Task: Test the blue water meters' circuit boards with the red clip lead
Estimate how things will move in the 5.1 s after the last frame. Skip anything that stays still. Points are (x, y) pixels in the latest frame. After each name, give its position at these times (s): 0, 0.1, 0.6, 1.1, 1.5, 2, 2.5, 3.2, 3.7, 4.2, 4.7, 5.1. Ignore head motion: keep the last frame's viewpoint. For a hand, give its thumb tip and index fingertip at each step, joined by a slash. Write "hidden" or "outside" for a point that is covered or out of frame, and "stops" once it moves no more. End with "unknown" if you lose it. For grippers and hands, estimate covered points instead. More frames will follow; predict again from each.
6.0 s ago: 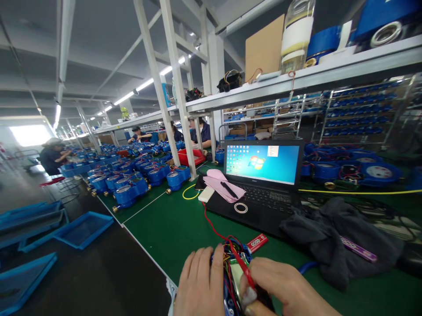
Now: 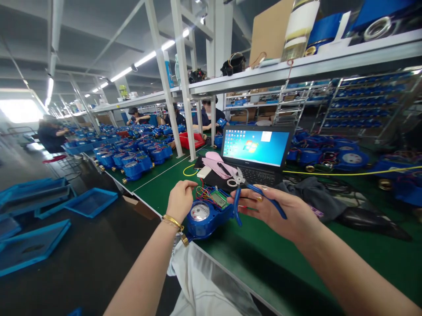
blue water meter: (206, 213) (207, 212) (208, 212) (210, 213) (203, 216) (201, 219) (201, 218) (216, 201) (222, 212) (227, 209) (223, 209) (222, 210)
blue-handled cutting pliers: (249, 190) (253, 191) (242, 206) (235, 222) (222, 222) (216, 216) (217, 214) (292, 244) (294, 249) stops
red clip lead: (250, 190) (250, 190) (250, 190) (250, 190) (250, 190) (250, 190) (250, 190) (250, 190) (249, 194) (250, 186) (242, 185) (236, 187)
left hand: (196, 184)/(195, 186) (195, 185)/(196, 185) (197, 187)/(200, 189) (194, 198)/(196, 201) (191, 203)/(194, 203) (191, 203)/(194, 205) (191, 203)/(194, 204) (220, 206)/(204, 181) (218, 228)/(216, 189) (224, 230)/(216, 188) (227, 230)/(217, 190) (228, 231)/(217, 192)
right hand: (260, 189)/(253, 196) (263, 189)/(256, 194) (248, 201)/(243, 206) (237, 219)/(233, 225) (221, 216)/(222, 222) (213, 209)/(210, 214) (210, 207)/(210, 218) (287, 242)/(288, 240) (254, 195)/(257, 193) (252, 191)/(249, 196) (240, 198)/(239, 196) (233, 203)/(235, 198)

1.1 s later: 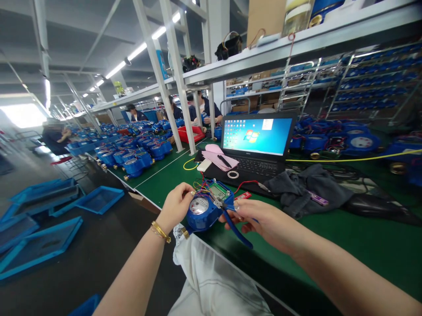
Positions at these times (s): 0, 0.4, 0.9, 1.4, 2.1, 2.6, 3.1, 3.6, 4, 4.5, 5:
blue water meter: (206, 207) (200, 210) (198, 213) (198, 212) (213, 194) (219, 205) (223, 202) (220, 202) stops
blue-handled cutting pliers: (231, 215) (213, 217) (207, 211) (207, 209) (289, 230) (277, 206) stops
red clip lead: (251, 182) (251, 182) (251, 182) (251, 182) (251, 182) (249, 185) (248, 177) (238, 177) (233, 179) (235, 181) (230, 191)
left hand: (191, 193)/(194, 195) (189, 198)/(192, 198) (188, 198)/(191, 199) (189, 197)/(191, 198) (218, 199)/(201, 175) (216, 221)/(213, 182) (223, 223)/(214, 182) (225, 222)/(215, 183) (227, 223)/(214, 185) (228, 224)/(214, 185) (230, 231)/(217, 187)
right hand: (233, 213)/(230, 218) (217, 210)/(218, 216) (209, 203)/(206, 208) (207, 201)/(206, 212) (288, 232)/(289, 230) (255, 186)/(257, 184) (250, 183)/(248, 188) (236, 191)/(236, 188) (229, 196)/(232, 191) (230, 201)/(229, 193) (224, 210)/(227, 208)

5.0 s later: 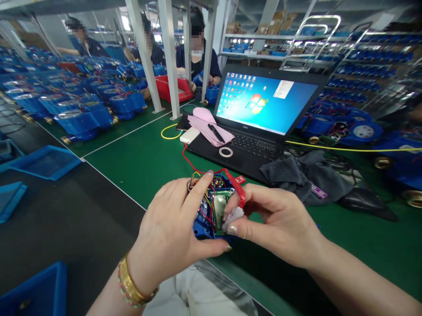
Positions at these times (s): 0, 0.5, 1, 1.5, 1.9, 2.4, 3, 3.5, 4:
red clip lead: (239, 191) (233, 192) (233, 192) (233, 194) (230, 196) stops
right hand: (224, 224)/(229, 219) (222, 223)/(232, 226) stops

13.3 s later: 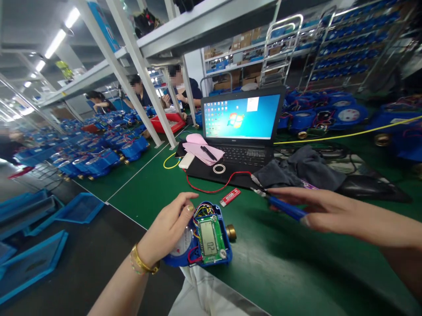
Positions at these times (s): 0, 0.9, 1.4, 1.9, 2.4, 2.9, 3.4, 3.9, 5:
blue-handled cutting pliers: (277, 203) (265, 208) (267, 207) (263, 216) (265, 217) (268, 219) (262, 225) (253, 226) (276, 219)
left hand: (193, 205)/(198, 199) (192, 196)/(195, 210) (200, 201)/(198, 207) (196, 196)/(196, 207) (202, 201)/(197, 208) (208, 197)/(203, 203) (217, 199)/(210, 207) (217, 202)/(210, 205) (198, 194)/(195, 193)
right hand: (298, 217)/(268, 194) (280, 208)/(255, 211) (282, 210)/(253, 211) (275, 210)/(247, 211) (274, 211)/(248, 216) (272, 212)/(250, 227) (259, 210)/(240, 230) (246, 208)/(233, 229) (265, 233)/(262, 216)

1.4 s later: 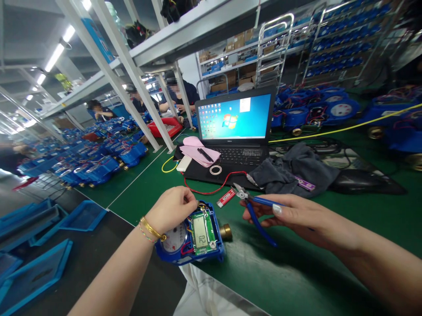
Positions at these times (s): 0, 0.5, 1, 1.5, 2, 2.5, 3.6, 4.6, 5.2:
blue water meter: (192, 236) (192, 236) (192, 237) (193, 236) (195, 235) (195, 235) (193, 234) (192, 243) (191, 250)
blue-handled cutting pliers: (255, 206) (250, 214) (251, 216) (251, 217) (247, 224) (240, 224) (266, 217) (261, 246) (261, 246)
red clip lead: (239, 173) (239, 173) (239, 173) (239, 173) (239, 173) (239, 173) (239, 173) (228, 174) (212, 196)
left hand: (196, 203)/(193, 209) (191, 198)/(191, 209) (198, 202)/(193, 210) (202, 198)/(197, 205) (210, 201)/(204, 208) (209, 203)/(204, 207) (192, 197)/(190, 195) (181, 226)/(198, 211) (181, 233)/(200, 215)
right hand: (269, 208)/(245, 211) (263, 208)/(239, 211) (262, 210)/(240, 216) (259, 211)/(241, 226) (249, 209)/(232, 230) (239, 208)/(225, 229) (259, 232)/(257, 214) (227, 187)/(230, 184) (210, 229)/(207, 212)

